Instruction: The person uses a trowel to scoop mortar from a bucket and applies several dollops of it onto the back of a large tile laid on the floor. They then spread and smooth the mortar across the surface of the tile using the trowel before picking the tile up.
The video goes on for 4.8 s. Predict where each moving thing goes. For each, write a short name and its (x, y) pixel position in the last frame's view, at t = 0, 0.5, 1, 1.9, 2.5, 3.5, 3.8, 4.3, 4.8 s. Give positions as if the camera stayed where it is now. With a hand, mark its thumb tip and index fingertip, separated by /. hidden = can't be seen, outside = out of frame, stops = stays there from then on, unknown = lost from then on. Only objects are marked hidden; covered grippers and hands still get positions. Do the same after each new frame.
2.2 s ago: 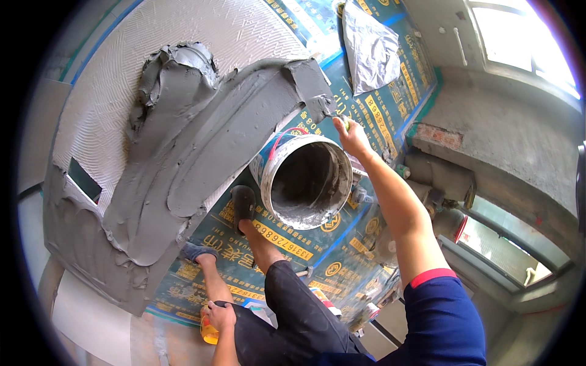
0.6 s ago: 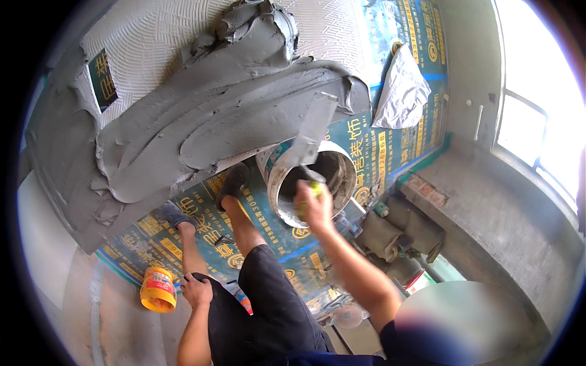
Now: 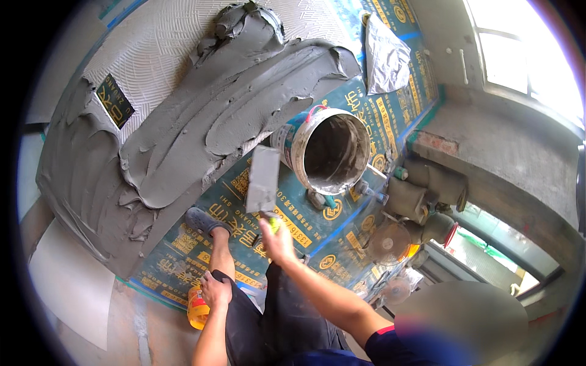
green-handled trowel: (264, 190) (273, 170) (264, 151) (197, 231) (256, 144) (136, 206) (168, 156) (199, 171) (259, 46)
left hand: (222, 279)/(208, 274) (220, 282)/(207, 276) (227, 284)/(212, 278) (231, 284)/(216, 280) (232, 281)/(217, 277) (232, 281)/(218, 276) (231, 281)/(219, 277) (223, 273)/(211, 270) (229, 255)/(214, 253)
right hand: (264, 215)/(267, 215) (281, 180)/(273, 192) (253, 179)/(256, 176) (228, 249)/(229, 240) (274, 178)/(285, 169) (153, 224)/(164, 224) (180, 193)/(196, 184) (226, 188)/(237, 176) (275, 58)/(269, 83)

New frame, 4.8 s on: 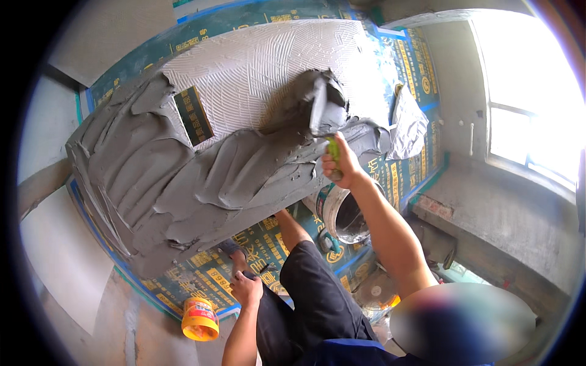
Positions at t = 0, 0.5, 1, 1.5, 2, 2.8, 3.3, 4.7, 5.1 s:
green-handled trowel: (328, 119) (311, 137) (305, 89) (286, 142) (243, 67) (219, 21) (183, 54) (197, 88) (162, 135)
left hand: (252, 278)/(238, 275) (257, 276)/(240, 274) (271, 279)/(257, 278) (274, 275)/(259, 276) (277, 273)/(261, 274) (281, 269)/(264, 272) (279, 268)/(264, 271) (250, 272)/(239, 271) unknown
right hand: (337, 133)/(329, 152) (334, 160)/(344, 155) (323, 101)/(316, 121) (316, 148)/(324, 136) (276, 86)/(285, 78) (248, 31)/(260, 20) (206, 38)/(219, 42) (211, 96)/(211, 108) (168, 161)/(184, 158)

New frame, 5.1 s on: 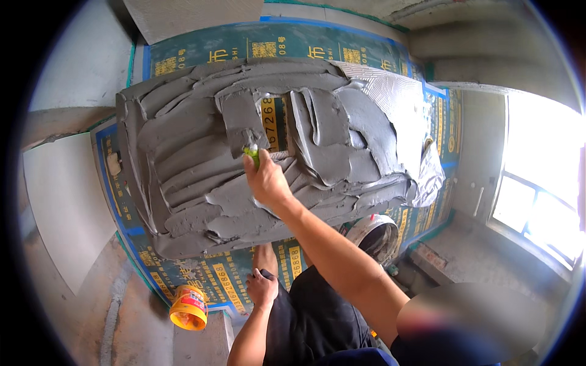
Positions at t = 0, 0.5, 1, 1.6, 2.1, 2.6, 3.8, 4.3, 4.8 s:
green-handled trowel: (244, 130) (249, 173) (277, 198) (256, 202) (352, 203) (331, 167) (351, 170) (363, 196) (370, 183)
right hand: (246, 158)/(258, 159) (251, 205)/(261, 200) (289, 238)/(298, 227) (266, 235)/(266, 238) (357, 225)/(345, 234) (355, 192)/(364, 184) (368, 189)/(376, 186) (376, 219)/(383, 212) (380, 207)/(379, 210)

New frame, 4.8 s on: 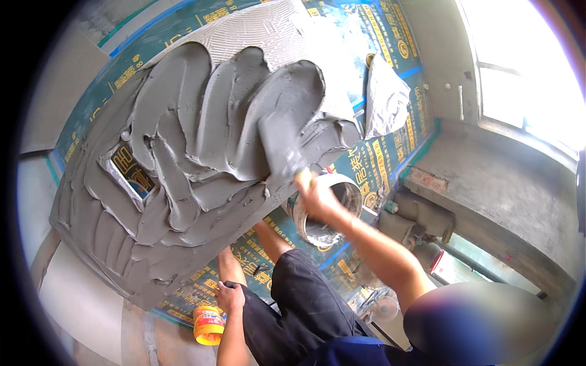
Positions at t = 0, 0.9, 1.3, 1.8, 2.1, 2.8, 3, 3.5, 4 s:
green-handled trowel: (284, 151) (360, 67) (335, 61) (334, 95) (246, 152) (326, 144) (362, 154) (343, 213) (315, 206)
left hand: (235, 282)/(221, 278) (230, 282)/(214, 279) (229, 282)/(214, 279) (234, 279)/(221, 278) (233, 280)/(220, 279) (232, 280)/(218, 278) (235, 276)/(219, 271) (240, 276)/(225, 264) (239, 285)/(225, 272)
right hand: (306, 177)/(313, 177) (361, 94)/(369, 96) (352, 72)/(347, 86) (349, 111)/(341, 122) (276, 171)/(285, 167) (342, 163)/(343, 172) (366, 181)/(369, 184) (353, 229)/(355, 228) (312, 213)/(313, 216)

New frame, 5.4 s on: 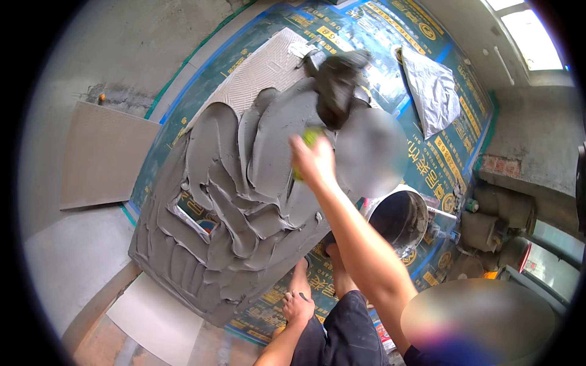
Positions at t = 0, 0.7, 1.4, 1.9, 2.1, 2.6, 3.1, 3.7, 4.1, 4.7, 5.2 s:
green-handled trowel: (330, 105) (414, 238) (367, 233) (380, 220) (393, 224) (389, 163) (345, 156) (366, 142) (281, 104) (287, 79) (306, 60)
right hand: (307, 140)/(315, 142) (405, 269)/(410, 266) (372, 242)/(377, 246) (390, 241)/(391, 237) (401, 254)/(402, 249) (379, 208)/(390, 199) (365, 172)/(356, 190) (369, 167)/(376, 177) (297, 104)/(294, 128) (303, 103)/(322, 96) (319, 78)/(340, 87)

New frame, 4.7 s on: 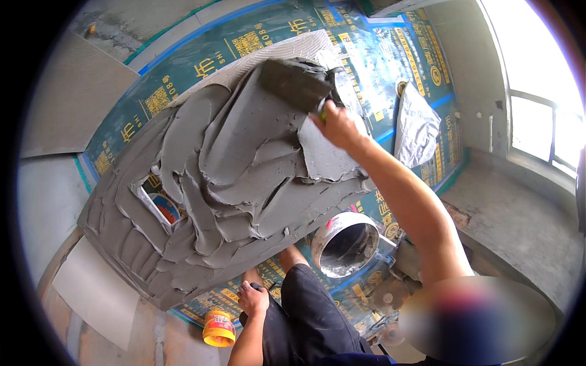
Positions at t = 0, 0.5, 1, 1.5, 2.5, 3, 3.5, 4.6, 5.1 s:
green-handled trowel: (299, 90) (326, 77) (344, 130) (298, 50) (306, 26) (193, 107) (227, 109) (137, 161) (324, 40)
right hand: (305, 122)/(325, 120) (331, 103)/(345, 117) (356, 144)/(343, 160) (300, 47)/(285, 61) (308, 47)/(323, 47) (215, 108)/(232, 119) (242, 112)/(244, 128) (156, 180)/(167, 175) (322, 56)/(328, 64)

